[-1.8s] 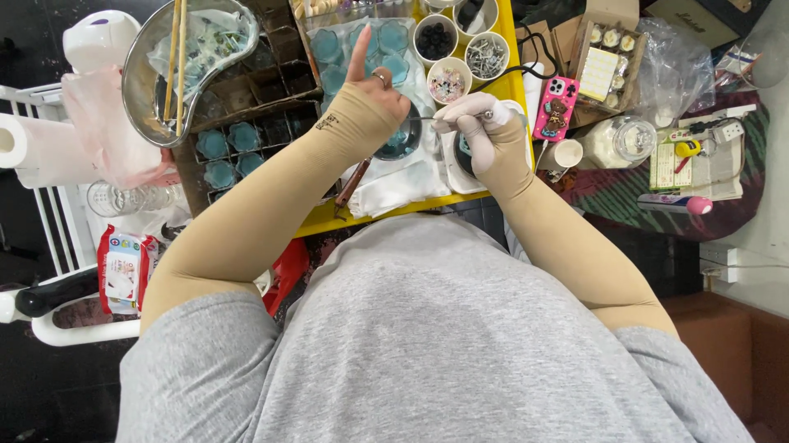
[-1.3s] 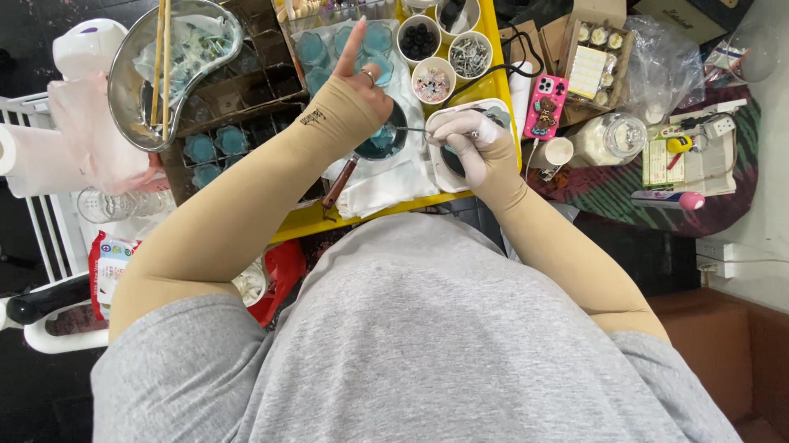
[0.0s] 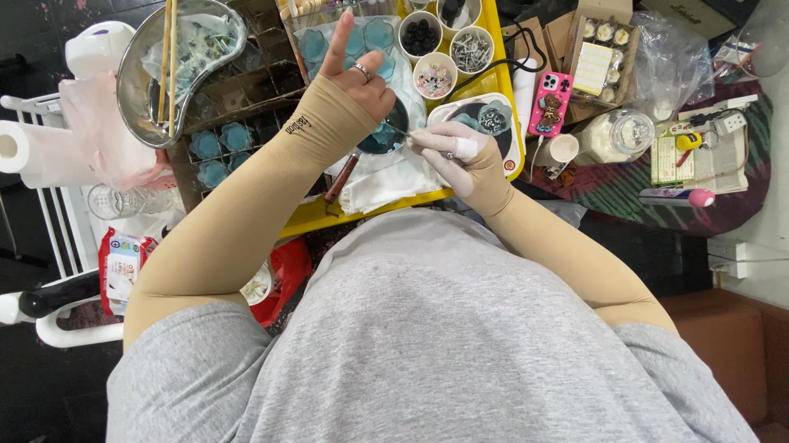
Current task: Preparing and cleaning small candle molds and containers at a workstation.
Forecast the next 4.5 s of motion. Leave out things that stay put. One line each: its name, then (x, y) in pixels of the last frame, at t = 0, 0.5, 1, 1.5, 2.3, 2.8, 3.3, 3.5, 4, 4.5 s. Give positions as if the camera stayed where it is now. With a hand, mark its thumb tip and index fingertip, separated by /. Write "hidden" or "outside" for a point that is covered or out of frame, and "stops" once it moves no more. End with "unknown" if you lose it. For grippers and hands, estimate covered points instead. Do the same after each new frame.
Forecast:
clear flower-shaped candle cup: (381, 130) (386, 129) (376, 126) (364, 122) (353, 121) (362, 117) (371, 120) stops
thin metal spatula: (413, 139) (413, 157) (417, 149) (425, 147) (445, 158) (450, 168) (458, 178) (459, 182) (464, 167) (462, 179)
blue wax piece: (383, 134) (387, 133) (389, 143) (403, 121) stops
left hand: (367, 92)/(363, 100) (364, 100)/(364, 107) (371, 108)/(369, 116) (368, 155)/(368, 116) (368, 144)/(355, 111) (374, 146)/(359, 111) stops
right hand: (429, 154)/(415, 143) (423, 169)/(410, 156) (413, 155)/(399, 143) (434, 165)/(423, 150) (469, 173)/(459, 161) (486, 188)/(482, 178) (493, 198)/(485, 188) (497, 202)/(485, 195) (506, 184)/(511, 161) (510, 189)/(513, 170)

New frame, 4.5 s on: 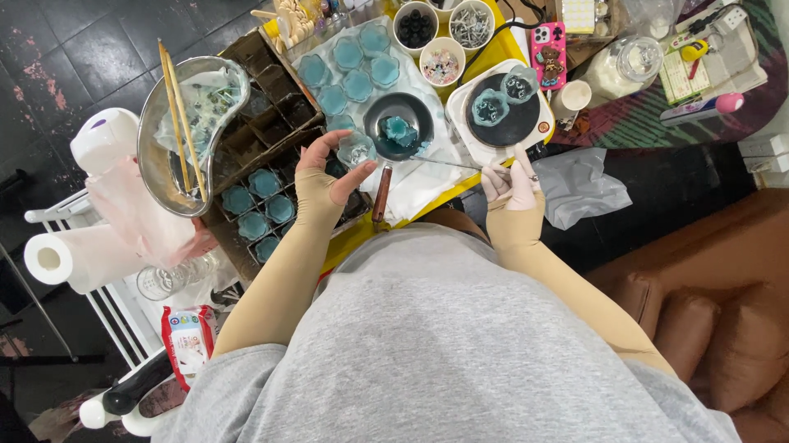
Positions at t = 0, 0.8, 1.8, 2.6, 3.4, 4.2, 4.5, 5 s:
clear flower-shaped candle cup: (356, 151) (361, 156) (510, 144) (513, 125) stops
thin metal spatula: (469, 167) (485, 162) (631, 109) (609, 109) (450, 137) (432, 147) (433, 133) (418, 148)
left hand: (373, 167)/(352, 137) (378, 174)/(356, 141) (495, 167)/(488, 134) (500, 172)/(478, 131) (392, 195)/(381, 202) (387, 190)/(375, 199) stops
right hand: (520, 166)/(518, 145) (546, 166)/(537, 146) (734, 119)/(728, 92) (707, 104)/(692, 75) (465, 139)/(446, 127) (436, 143)/(424, 123) (464, 150)/(452, 135) (437, 201)/(416, 185)

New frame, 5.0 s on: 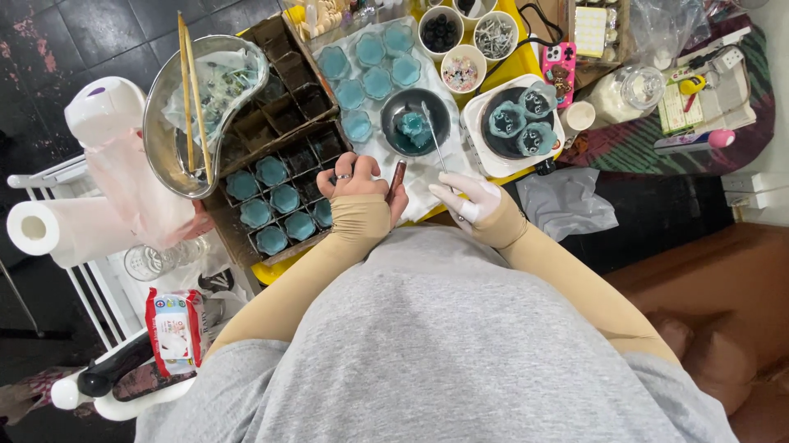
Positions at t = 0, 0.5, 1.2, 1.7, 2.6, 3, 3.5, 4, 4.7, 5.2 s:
thin metal spatula: (439, 151) (447, 165) (474, 180) (459, 156) (489, 144) (460, 169) (488, 177) (465, 164) (484, 146) (500, 160)
right hand: (452, 206)/(434, 189) (461, 218)/(444, 202) (494, 211)/(483, 202) (473, 180)/(468, 168) (539, 162)/(533, 142) (482, 205)/(466, 196) (502, 202)/(496, 194) (478, 195)/(469, 185) (510, 157)/(507, 142) (539, 167)/(532, 156)

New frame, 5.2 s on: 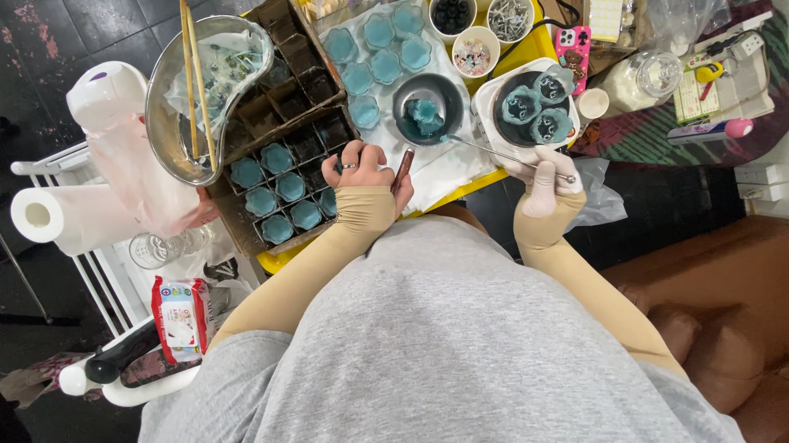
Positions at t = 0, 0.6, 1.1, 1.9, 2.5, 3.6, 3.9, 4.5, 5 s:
thin metal spatula: (505, 156) (457, 151) (465, 172) (493, 132) (492, 121) (330, 110) (328, 120) (315, 138) (312, 130)
blue wax piece: (425, 111) (425, 111) (425, 111) (426, 116) (431, 114) (337, 102) stops
left hand: (405, 181)/(391, 187) (405, 181)/(390, 189) (404, 180)/(391, 186) (412, 184)/(394, 193) (350, 200)/(341, 197) (294, 210)/(288, 209) (282, 206)/(276, 204) stops
right hand: (545, 164)/(538, 153) (466, 196)/(446, 182) (474, 224)/(458, 211) (526, 147)/(513, 134) (522, 119)/(513, 112) (322, 110)/(316, 113) (320, 123)/(316, 125) (309, 140)/(301, 141) (308, 129)/(300, 130)

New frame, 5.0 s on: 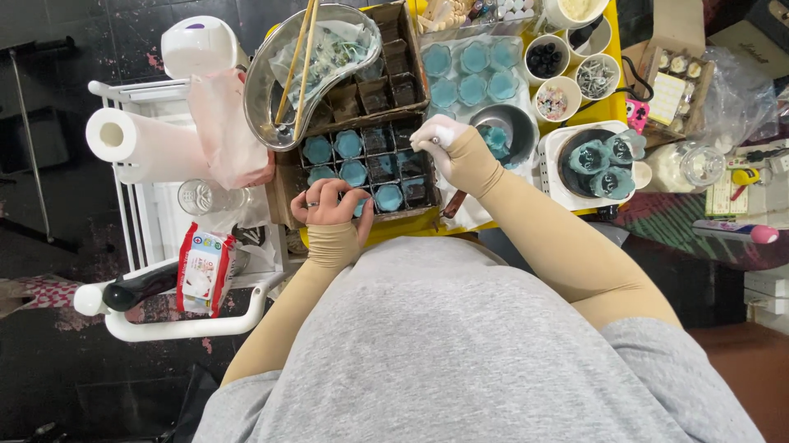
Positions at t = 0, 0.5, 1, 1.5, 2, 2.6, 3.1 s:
thin metal spatula: (428, 144) (427, 140) (433, 134) (428, 155) (441, 128) stops
left hand: (368, 203)/(366, 201) (368, 203)/(363, 200) (367, 203)/(365, 199) (390, 143)/(378, 144) (390, 144)/(380, 144) (391, 140)/(375, 140) (394, 143)/(373, 141)
right hand: (423, 142)/(417, 141) (420, 143)/(416, 142) (425, 139)/(419, 138) (421, 159)/(416, 160) (433, 133)/(428, 132) stops

